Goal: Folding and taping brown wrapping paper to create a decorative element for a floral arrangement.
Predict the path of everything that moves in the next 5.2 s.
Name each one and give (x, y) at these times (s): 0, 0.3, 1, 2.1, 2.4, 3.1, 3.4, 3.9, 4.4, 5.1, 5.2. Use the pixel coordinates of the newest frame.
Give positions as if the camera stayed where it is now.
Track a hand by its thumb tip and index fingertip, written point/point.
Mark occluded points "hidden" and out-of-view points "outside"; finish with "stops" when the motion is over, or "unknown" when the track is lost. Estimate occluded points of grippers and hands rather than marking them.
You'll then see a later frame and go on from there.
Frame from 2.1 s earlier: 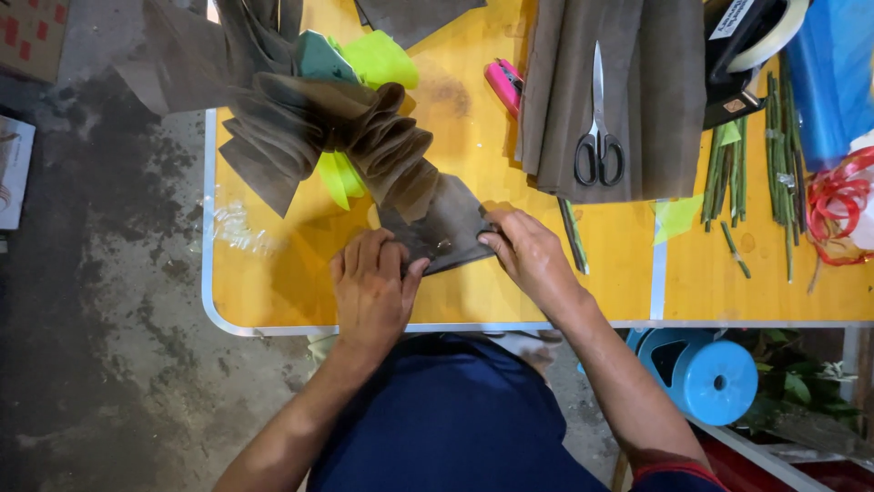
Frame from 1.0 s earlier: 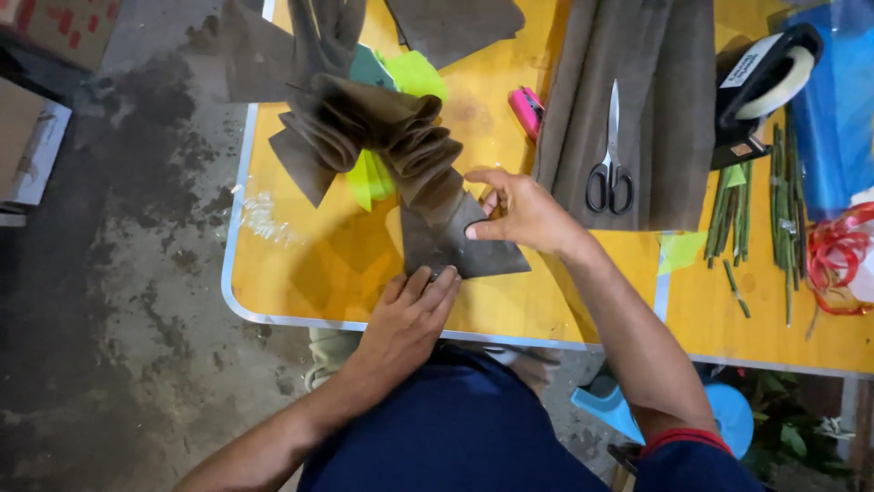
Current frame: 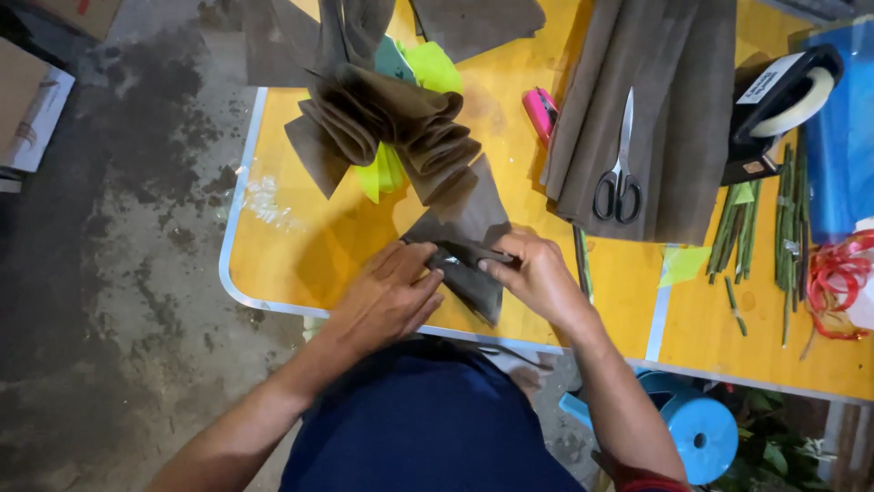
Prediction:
brown wrapping paper sheet: (466, 243) (467, 242) (471, 235) (480, 230) (481, 229) (479, 229) (479, 228) (512, 287) (497, 281) (467, 287) (469, 286)
left hand: (442, 292)/(441, 271) (447, 288)/(443, 272) (447, 290)/(445, 273) (428, 245)/(430, 250) (431, 248)/(422, 256) (443, 254)/(443, 252) (438, 265)/(435, 257) (468, 276)/(470, 283) (458, 249)/(463, 245) (429, 243)/(448, 240) (427, 243)/(453, 237)
right hand: (491, 270)/(486, 260) (494, 270)/(480, 262) (490, 287)/(480, 282) (492, 290)/(486, 287) (488, 294)/(483, 287) (458, 290)/(465, 279) (469, 283)/(464, 272) (529, 312)/(523, 252) (511, 250)/(514, 231) (509, 286)/(500, 274) (510, 290)/(501, 282)

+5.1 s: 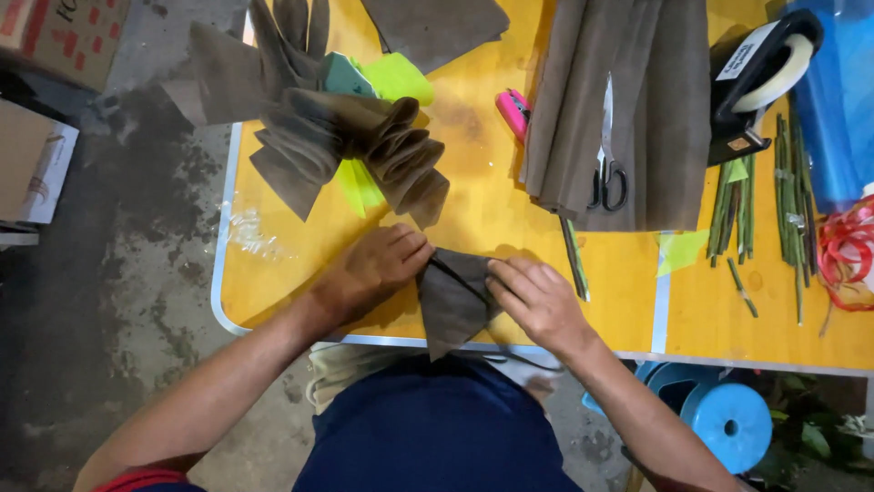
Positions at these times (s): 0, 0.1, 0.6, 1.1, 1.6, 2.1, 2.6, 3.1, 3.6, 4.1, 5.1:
brown wrapping paper sheet: (455, 297) (455, 295) (461, 303) (469, 298) (455, 301) (457, 306) (495, 273) (478, 275) (483, 264) (482, 261) (481, 255)
left hand: (413, 256)/(433, 251) (411, 256)/(436, 248) (464, 278)/(478, 262) (458, 291)/(465, 267) (453, 274)/(450, 272) (450, 266)/(440, 246) (461, 274)/(467, 260) (441, 298)/(443, 292) (434, 277)/(442, 271) (431, 282)/(459, 276) (447, 289)/(461, 274)
right hand: (494, 291)/(485, 280) (495, 296)/(486, 288) (497, 297)/(490, 290) (516, 305)/(498, 290) (486, 283)/(483, 268) (471, 279)/(471, 257) (520, 277)/(515, 263) (503, 316)/(487, 303) (505, 276)/(509, 239) (496, 268)/(505, 232) (478, 286)/(480, 274)

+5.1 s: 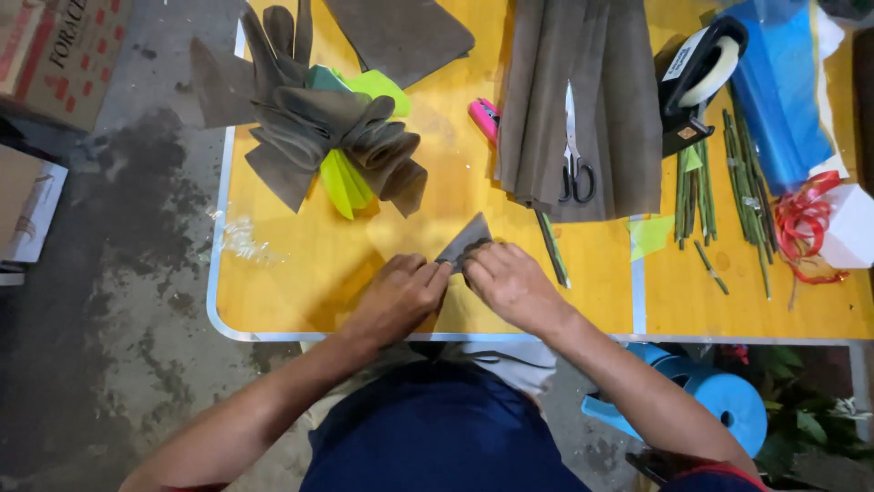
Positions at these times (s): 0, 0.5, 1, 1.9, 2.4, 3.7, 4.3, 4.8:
brown wrapping paper sheet: (464, 246) (478, 287) (471, 284) (466, 288) (469, 292) (461, 326) (480, 322) (527, 289)
brown and green pleated paper bouquet: (325, 126) (325, 126) (325, 126) (325, 126) (325, 126) (325, 126) (354, 129) (387, 184)
left hand: (436, 281)/(447, 267) (438, 282)/(443, 276) (432, 276)/(441, 271) (463, 285)/(443, 272) (450, 272)/(432, 257) (372, 251)/(381, 260) (364, 137)/(347, 103) (375, 209)/(392, 191)
right hand: (464, 274)/(465, 264) (480, 275)/(476, 261) (483, 276)/(492, 273) (480, 324)/(473, 297) (476, 336)/(477, 311) (453, 309)/(452, 310) (481, 301)/(476, 304) (539, 310)/(536, 298)

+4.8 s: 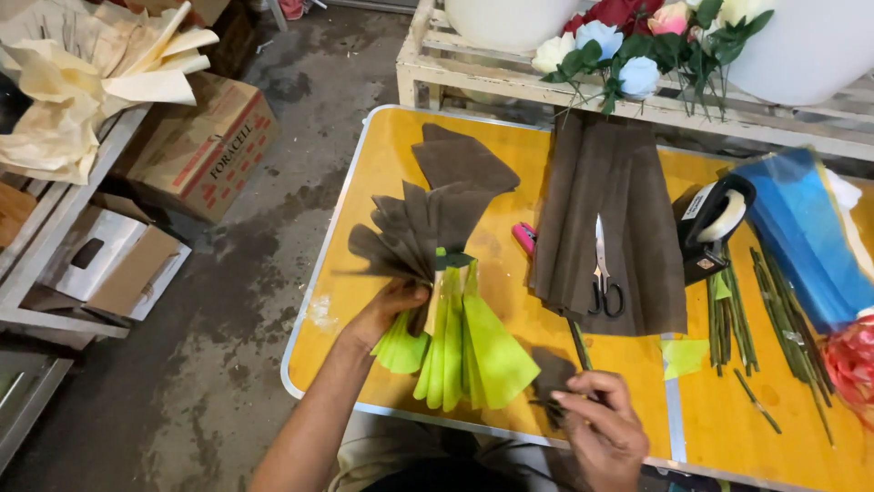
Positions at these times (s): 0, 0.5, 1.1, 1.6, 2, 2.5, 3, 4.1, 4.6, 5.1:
brown wrapping paper sheet: (552, 383) (575, 326) (534, 288) (510, 282) (513, 267) (506, 263) (506, 271) (507, 300) (503, 319) (512, 286)
brown and green pleated paper bouquet: (441, 280) (447, 288) (432, 298) (459, 316) (460, 310) (464, 310) (464, 307) (462, 314) (459, 316) (462, 303)
left hand: (429, 298)/(445, 287) (440, 304)/(421, 310) (434, 307)/(437, 286) (463, 319)/(468, 299) (471, 318)/(471, 324) (490, 329)/(474, 301) (468, 304)/(465, 302) (475, 327)/(461, 300) (475, 317)/(456, 302) (482, 308)/(459, 290)
right hand: (562, 405)/(559, 391) (567, 353)/(554, 346) (514, 324)/(502, 308) (498, 353)/(495, 328) (490, 319)/(497, 308) (482, 317)/(479, 315) (475, 331)/(478, 330) (478, 320)/(509, 260) (479, 319)/(488, 301) (474, 296)/(516, 231)

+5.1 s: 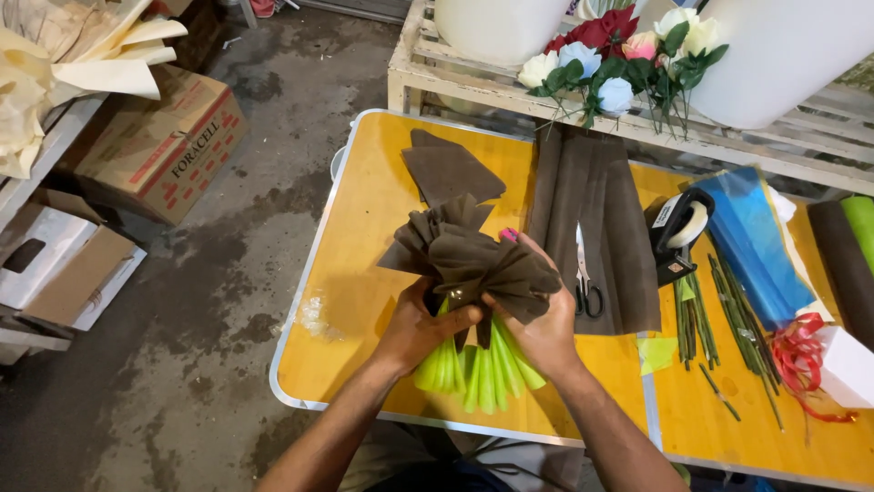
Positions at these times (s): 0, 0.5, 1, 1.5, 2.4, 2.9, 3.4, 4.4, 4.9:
brown wrapping paper sheet: (516, 284) (519, 266) (558, 267) (610, 348) (710, 351) (699, 333) (712, 327) (741, 313) (729, 319)
brown and green pleated paper bouquet: (468, 301) (481, 296) (529, 312) (552, 341) (646, 330) (637, 315) (628, 319) (666, 305) (654, 307)
left hand: (487, 306)/(461, 289) (503, 299)/(474, 288) (536, 309)/(516, 314) (570, 357)/(550, 337) (679, 346)/(666, 337) (676, 308)/(658, 305) (667, 301)/(651, 300) (695, 300)/(674, 294) (679, 291)/(660, 288)
right hand: (480, 294)/(521, 232) (496, 297)/(543, 238) (560, 305)/(607, 270) (671, 255)/(663, 261) (672, 249)/(672, 255) (745, 244)/(732, 256) (753, 265)/(763, 272) (731, 325)/(730, 357) (724, 327)/(727, 364)

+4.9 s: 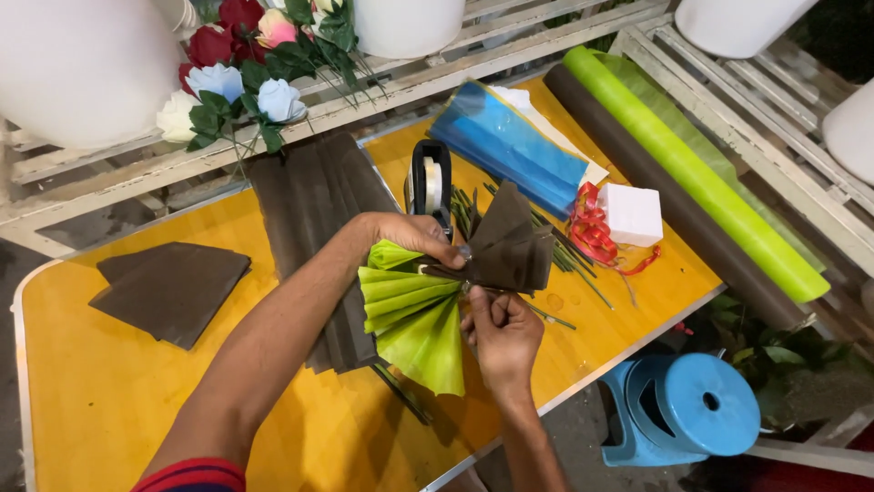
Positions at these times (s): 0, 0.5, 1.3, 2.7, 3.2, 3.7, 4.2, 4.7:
brown wrapping paper sheet: (511, 249) (508, 255) (490, 270) (481, 254) (475, 250) (480, 280) (479, 289) (473, 293)
brown and green pleated paper bouquet: (448, 280) (449, 280) (432, 293) (429, 276) (421, 273) (423, 295) (424, 301) (421, 306)
left hand: (456, 253)/(446, 256) (451, 255)/(444, 260) (445, 286)/(431, 280) (439, 261)/(428, 265) (442, 263)/(427, 264) (435, 269)/(426, 264) (445, 290)/(437, 279) (443, 296)/(431, 283)
right hand: (481, 290)/(497, 329) (473, 289)/(486, 323) (625, 312)/(598, 313) (429, 197)/(416, 196) (433, 221)/(435, 220) (441, 197)/(441, 186) (451, 234)/(455, 252) (442, 242)/(439, 251)

